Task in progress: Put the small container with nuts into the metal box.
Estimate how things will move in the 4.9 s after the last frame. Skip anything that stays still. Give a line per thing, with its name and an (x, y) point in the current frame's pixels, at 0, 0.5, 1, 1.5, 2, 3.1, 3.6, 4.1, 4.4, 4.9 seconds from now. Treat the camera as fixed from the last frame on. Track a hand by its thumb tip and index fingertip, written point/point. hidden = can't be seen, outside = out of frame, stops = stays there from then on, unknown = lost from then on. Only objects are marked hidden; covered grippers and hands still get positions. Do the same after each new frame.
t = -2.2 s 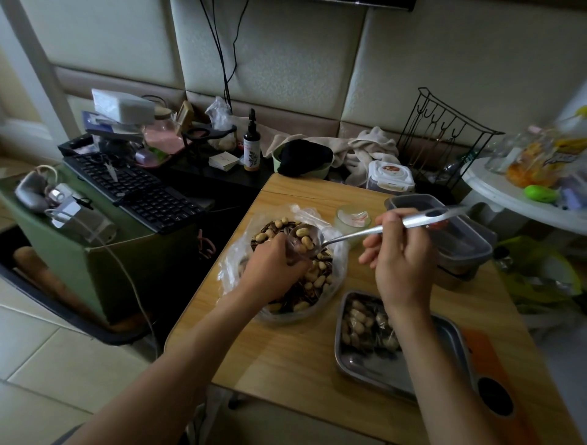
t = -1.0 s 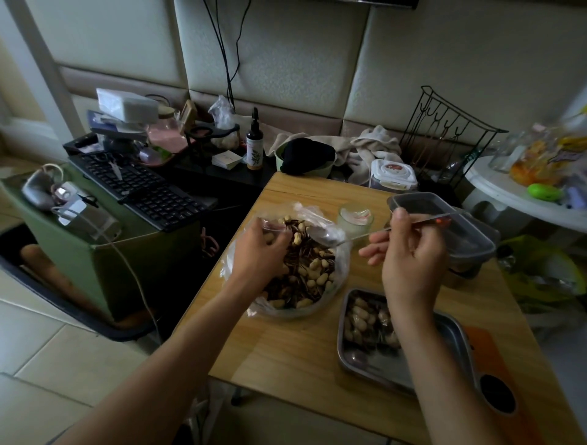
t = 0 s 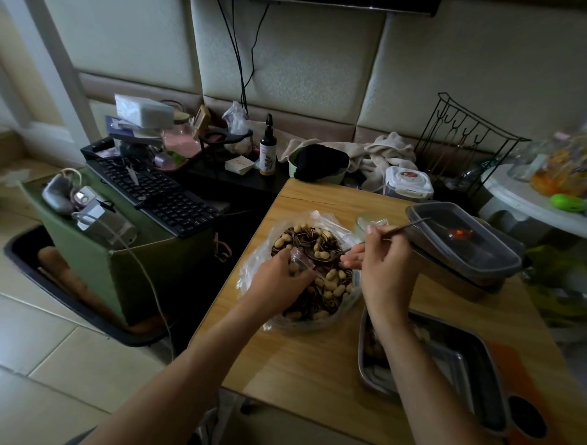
long metal spoon: (367, 244) (388, 245) (399, 231) (384, 232) (367, 235) (382, 267) (370, 276) stops
small clear zip bag of nuts: (299, 266) (301, 264) (312, 259) (315, 258) (309, 254) (312, 264) (311, 263) (314, 261) (313, 263) (321, 268)
left hand: (314, 267)/(304, 257) (316, 268)/(301, 261) (327, 265)/(313, 259) (329, 264)/(312, 255) (329, 247)/(310, 240) (323, 264)/(304, 251) (325, 270)/(307, 243) (332, 271)/(319, 233) (331, 274)/(313, 233) (333, 256)/(332, 254)
right hand: (374, 227)/(370, 231) (405, 230)/(388, 237) (424, 215)/(405, 223) (393, 219)/(381, 222) (377, 226)/(364, 223) (383, 259)/(371, 272) (362, 261)/(352, 281) (327, 264)/(322, 262) (330, 262)/(329, 261) (341, 254)/(339, 254)

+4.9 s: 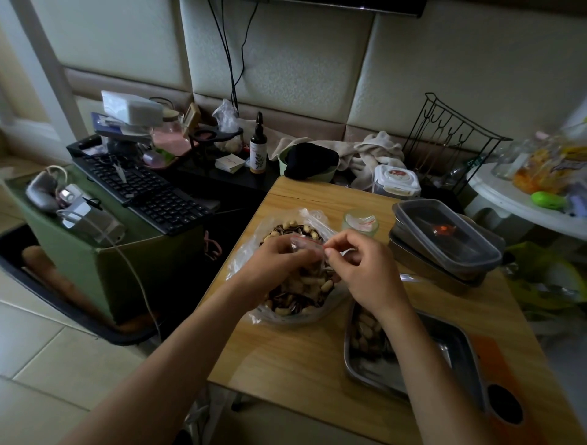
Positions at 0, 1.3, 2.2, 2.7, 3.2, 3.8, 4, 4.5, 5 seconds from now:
small clear zip bag of nuts: (308, 263) (312, 261) (313, 262) (313, 260) (314, 260) (320, 262) (323, 264) (321, 269) (320, 271)
left hand: (320, 251)/(319, 250) (320, 248)/(319, 252) (323, 249)/(322, 253) (320, 246)/(320, 250) (320, 246)/(321, 252) (312, 236)/(315, 246) (315, 244)/(315, 249) stops
right hand: (328, 249)/(325, 249) (331, 250)/(328, 255) (330, 249)/(325, 258) (330, 249)/(326, 258) (330, 249)/(329, 258) (340, 246)/(339, 257) (344, 243)/(340, 254) (325, 250)/(324, 253) (324, 252)/(325, 252)

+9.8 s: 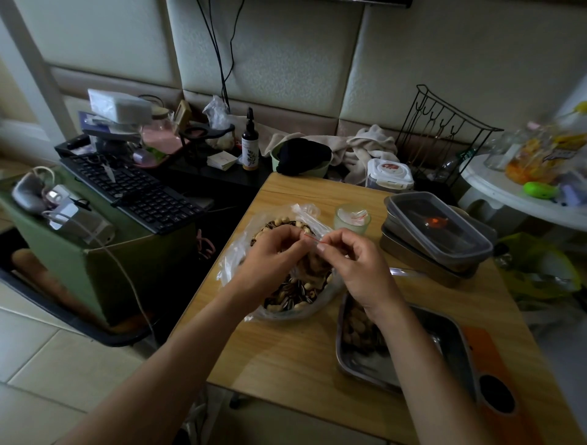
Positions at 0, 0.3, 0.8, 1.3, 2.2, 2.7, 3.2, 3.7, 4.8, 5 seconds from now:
small clear zip bag of nuts: (311, 262) (308, 263) (309, 262) (312, 261) (313, 264) (358, 292) (426, 349) (435, 351) (408, 335) (408, 335)
left hand: (311, 238)/(313, 248) (308, 238)/(309, 246) (310, 240)/(312, 246) (314, 241)/(314, 242) (319, 248)/(316, 241) (349, 286)/(349, 254) (400, 311)/(406, 300) (396, 340)/(398, 302) (367, 305)/(380, 295) (314, 271)/(320, 268)
right hand: (318, 244)/(317, 250) (315, 246)/(313, 249) (317, 245)/(313, 248) (321, 242)/(317, 246) (326, 243)/(324, 244) (365, 268)/(355, 263) (391, 345)/(395, 308) (418, 351)/(416, 314) (388, 260)/(384, 268) (347, 243)/(346, 252)

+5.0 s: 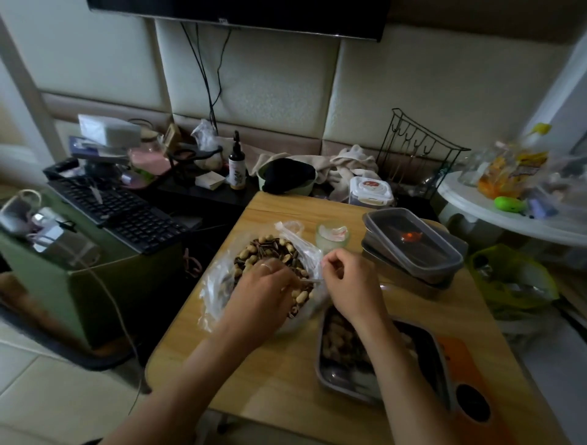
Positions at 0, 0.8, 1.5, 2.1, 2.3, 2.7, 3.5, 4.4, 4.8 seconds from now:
small clear zip bag: (291, 228) (287, 228) (271, 243) (288, 264) (282, 271) (286, 268) (274, 261) (286, 278) (281, 279)
left hand: (293, 287)/(300, 284) (240, 257)/(245, 252) (254, 255)/(256, 244) (273, 266)/(275, 272) (272, 268)/(270, 269) (263, 262)/(266, 269) (280, 278)/(271, 279) (297, 296)/(293, 258) (294, 283)/(282, 265)
right hand: (325, 259)/(325, 267) (294, 226)/(285, 208) (275, 245)/(273, 243) (307, 257)/(301, 267) (296, 259)/(291, 267) (309, 252)/(305, 259) (269, 263)/(273, 277) (295, 263)/(282, 267) (289, 260)/(288, 260)

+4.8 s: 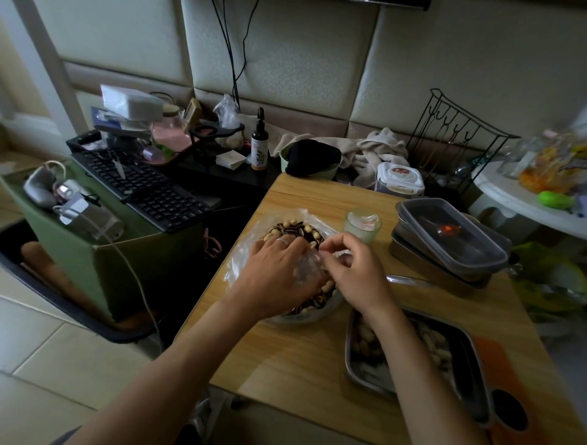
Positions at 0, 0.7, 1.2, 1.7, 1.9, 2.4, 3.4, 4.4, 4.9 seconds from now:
long metal spoon: (360, 275) (360, 275) (360, 275) (357, 273) (361, 271) (357, 251) (356, 263) (384, 245) (370, 238)
small clear zip bag: (310, 267) (303, 265) (298, 266) (305, 271) (296, 262) (251, 242) (268, 226) (294, 252) (295, 257)
left hand: (325, 272)/(311, 252) (321, 280)/(305, 258) (318, 280)/(300, 258) (322, 287)/(302, 269) (312, 270)/(293, 257) (264, 231)/(257, 236) (282, 218)/(288, 225) (299, 258)/(283, 240) (312, 273)/(288, 245)
right hand: (319, 248)/(319, 248) (315, 260)/(314, 267) (332, 249)/(331, 249) (392, 281)/(380, 276) (400, 277)/(391, 271) (374, 236)/(364, 239) (386, 253)/(362, 256) (431, 224)/(396, 236) (397, 219)/(369, 229)

